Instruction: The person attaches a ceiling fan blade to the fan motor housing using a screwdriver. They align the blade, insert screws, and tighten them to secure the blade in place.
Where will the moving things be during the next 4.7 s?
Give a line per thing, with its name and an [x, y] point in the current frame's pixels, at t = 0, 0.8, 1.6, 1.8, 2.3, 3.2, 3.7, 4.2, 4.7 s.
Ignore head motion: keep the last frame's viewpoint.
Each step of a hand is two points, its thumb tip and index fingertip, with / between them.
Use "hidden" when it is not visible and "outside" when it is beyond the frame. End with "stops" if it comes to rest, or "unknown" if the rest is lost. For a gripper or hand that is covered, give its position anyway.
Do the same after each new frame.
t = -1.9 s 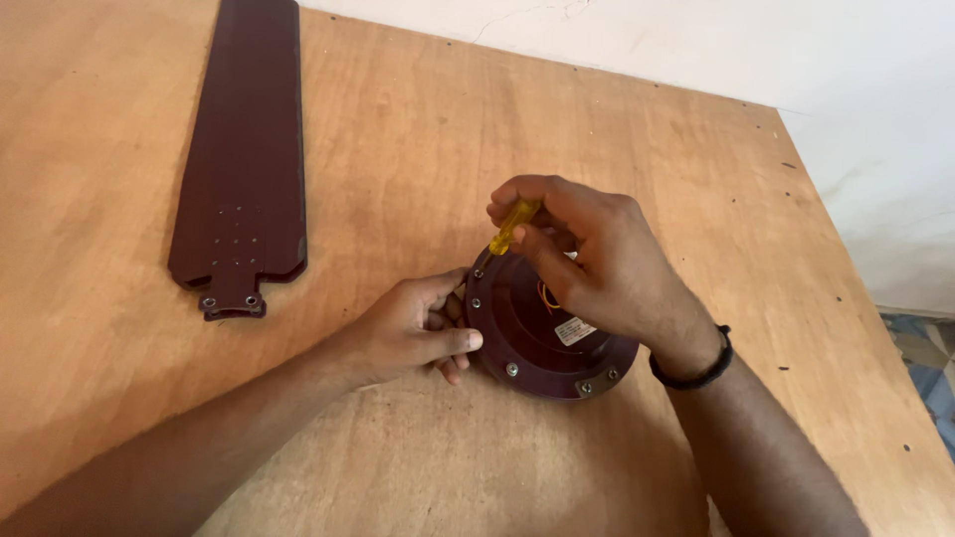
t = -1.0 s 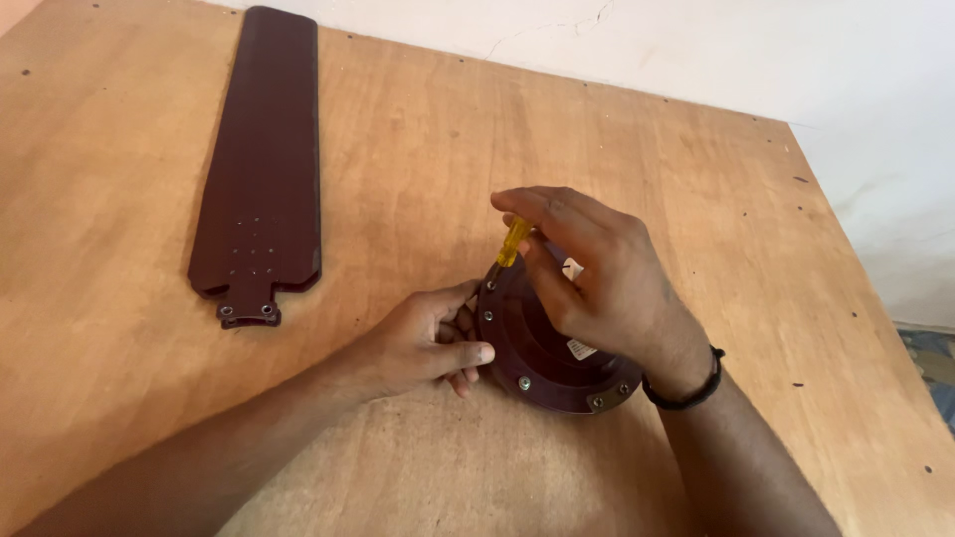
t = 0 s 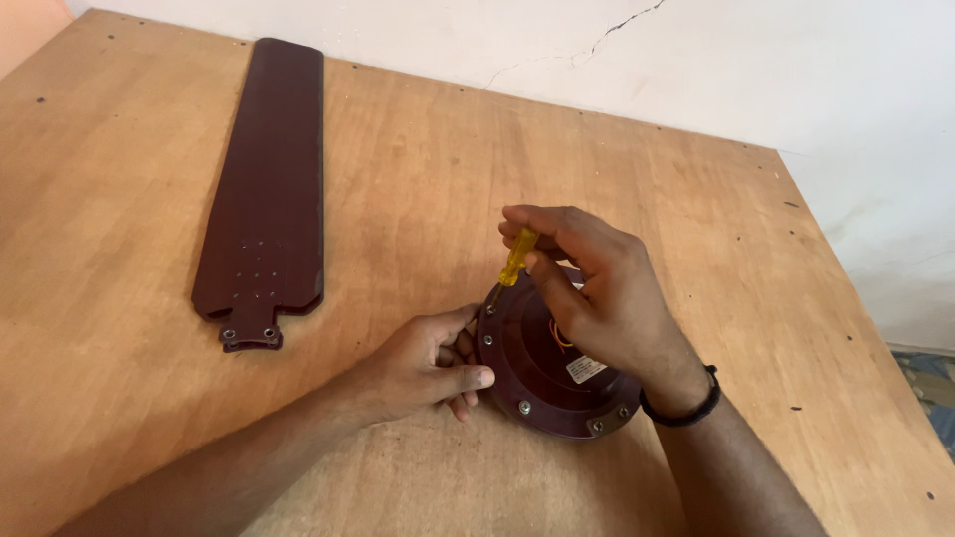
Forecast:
small silver screw: [489, 309] [490, 309] [490, 309] [489, 310] [490, 309] [497, 294] [502, 287] [495, 297] [491, 315]
left hand: [492, 374]/[496, 311] [493, 373]/[500, 324] [494, 372]/[497, 313] [494, 373]/[500, 319] [493, 373]/[499, 319] [488, 358]/[478, 276] [487, 352]/[470, 318] [483, 334]/[484, 295] [482, 337]/[497, 312]
right hand: [530, 257]/[509, 208] [509, 266]/[505, 232] [542, 249]/[512, 219] [525, 260]/[506, 232] [523, 259]/[506, 229] [536, 249]/[514, 208] [543, 233]/[524, 198] [512, 257]/[507, 211] [515, 270]/[504, 216]

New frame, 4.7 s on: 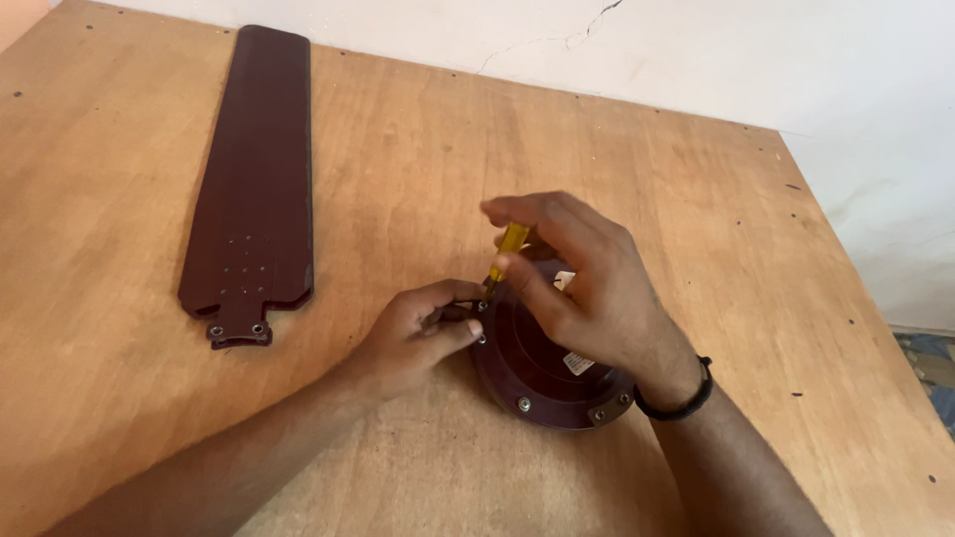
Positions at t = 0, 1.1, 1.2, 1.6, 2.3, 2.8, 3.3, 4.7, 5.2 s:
yellow screwdriver: [504, 257] [502, 262] [503, 263] [503, 261] [508, 259] [524, 247] [497, 305] [488, 310] [495, 304]
small silver screw: [483, 306] [481, 312] [481, 312] [482, 313] [479, 311] [458, 345] [435, 383] [431, 380] hidden
left hand: [477, 328]/[492, 303] [479, 318]/[492, 307] [478, 321]/[490, 309] [478, 320]/[494, 309] [482, 322]/[489, 315] [457, 311]/[454, 312] [433, 402]/[427, 386] [478, 336]/[480, 310] [473, 330]/[476, 302]
right hand: [507, 260]/[495, 205] [498, 268]/[486, 215] [511, 264]/[491, 208] [500, 267]/[488, 209] [521, 259]/[507, 194] [537, 252]/[533, 184] [493, 310]/[483, 272] [494, 320]/[464, 269] [492, 312]/[473, 266]

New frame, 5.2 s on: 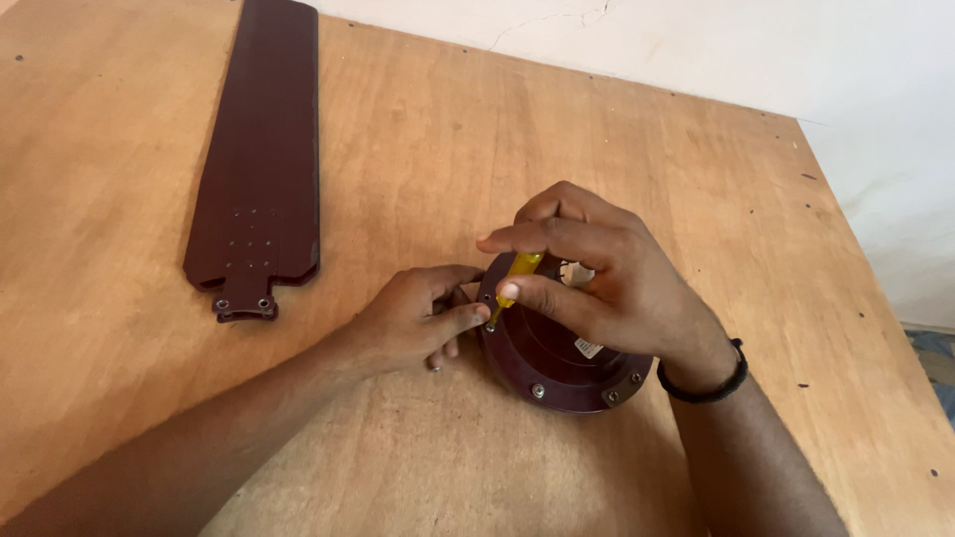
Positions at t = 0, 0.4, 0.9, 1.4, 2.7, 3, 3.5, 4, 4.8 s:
right hand: [508, 292]/[490, 244] [509, 280]/[493, 226] [514, 289]/[507, 239] [512, 290]/[508, 240] [542, 279]/[508, 246] [517, 297]/[497, 253] [513, 287]/[501, 241] [518, 287]/[498, 251] [544, 270]/[504, 236]

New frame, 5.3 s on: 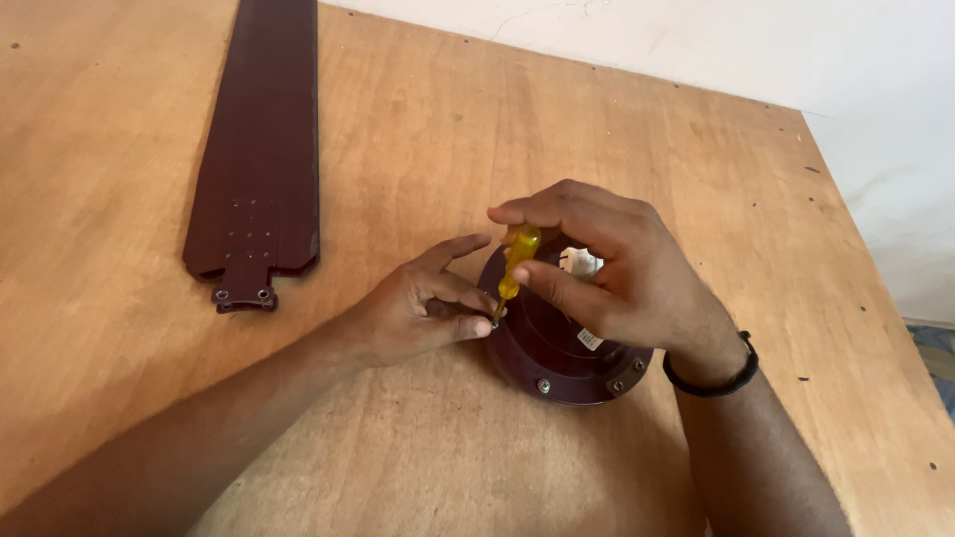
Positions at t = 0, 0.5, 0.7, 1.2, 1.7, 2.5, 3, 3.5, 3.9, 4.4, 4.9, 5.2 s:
yellow screwdriver: [515, 272] [517, 282] [511, 280] [508, 265] [511, 269] [512, 269] [511, 269] [512, 271] [510, 270] [509, 273] [518, 283] [438, 408]
small silver screw: [494, 324] [496, 333] [494, 330] [489, 314] [491, 313] [490, 315] [489, 316] [492, 316] [490, 316] [488, 316] [497, 317] [469, 282]
left hand: [488, 331]/[496, 319] [490, 341]/[496, 325] [487, 339]/[495, 325] [487, 333]/[497, 317] [488, 331]/[495, 315] [487, 335]/[495, 317] [488, 335]/[496, 317] [489, 328]/[494, 319] [490, 330]/[494, 318] [492, 329]/[503, 313] [496, 322]/[492, 307] [463, 294]/[467, 281]
right hand: [523, 270]/[502, 222] [509, 298]/[497, 247] [528, 281]/[501, 241] [520, 272]/[502, 216] [512, 282]/[498, 225] [539, 273]/[505, 231] [539, 265]/[502, 221] [536, 271]/[507, 229] [533, 274]/[501, 229] [522, 281]/[494, 232] [520, 299]/[503, 238] [459, 435]/[431, 428]

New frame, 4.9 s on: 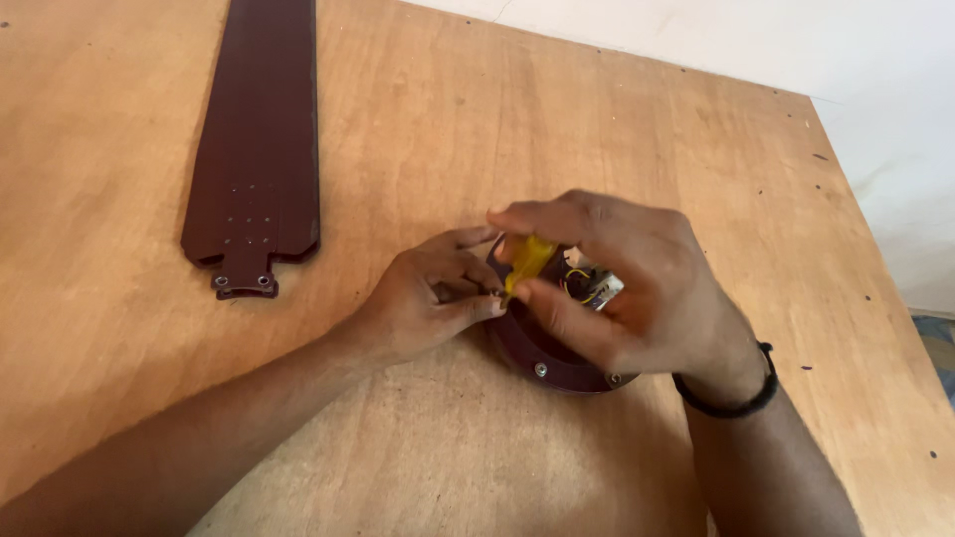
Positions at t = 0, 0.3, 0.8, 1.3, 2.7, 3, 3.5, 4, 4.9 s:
yellow screwdriver: [524, 265] [440, 392] [398, 380] [418, 401] stops
maroon fan blade: [260, 131] [260, 131] [260, 131] [260, 131] [310, 74] [288, 78] [196, 98] [186, 118] [187, 123]
small silver screw: [498, 303] [471, 267] [437, 322] hidden [429, 307] stops
left hand: [497, 308]/[493, 293] [464, 279]/[468, 266] [401, 328]/[416, 317] [388, 294]/[398, 275] [309, 81]/[320, 84] [371, 148]/[382, 118] [412, 187]/[416, 171] [392, 204]/[396, 193] [413, 217]/[409, 199]
right hand: [523, 284]/[507, 221] [460, 421]/[431, 414] [430, 496]/[461, 482] [424, 391]/[399, 364] [417, 196]/[408, 185] [471, 180]/[452, 156] [487, 279]/[462, 267] [535, 323]/[512, 259] [466, 319]/[466, 326]

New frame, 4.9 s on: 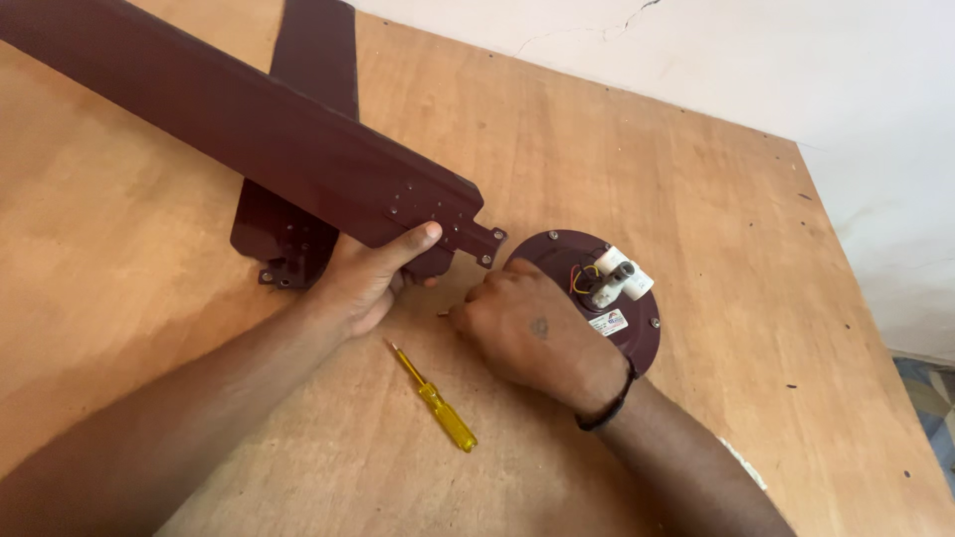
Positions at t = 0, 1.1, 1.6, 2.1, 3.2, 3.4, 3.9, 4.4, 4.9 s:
maroon fan blade: [251, 127] [266, 125] [271, 129] [268, 129] [266, 148] [267, 140] [268, 133] stops
left hand: [433, 227]/[428, 211] [447, 248]/[443, 236] [455, 249]/[447, 240] [457, 252]/[449, 242] [446, 257]/[456, 247] [442, 260]/[448, 242] stops
right hand: [475, 327]/[474, 334] [541, 248]/[528, 236] [532, 257]/[516, 250] [529, 256]/[515, 257] [535, 254]/[522, 256] [536, 252]/[524, 250] [528, 249]/[531, 253] [528, 251]/[528, 253] [515, 249]/[540, 257]

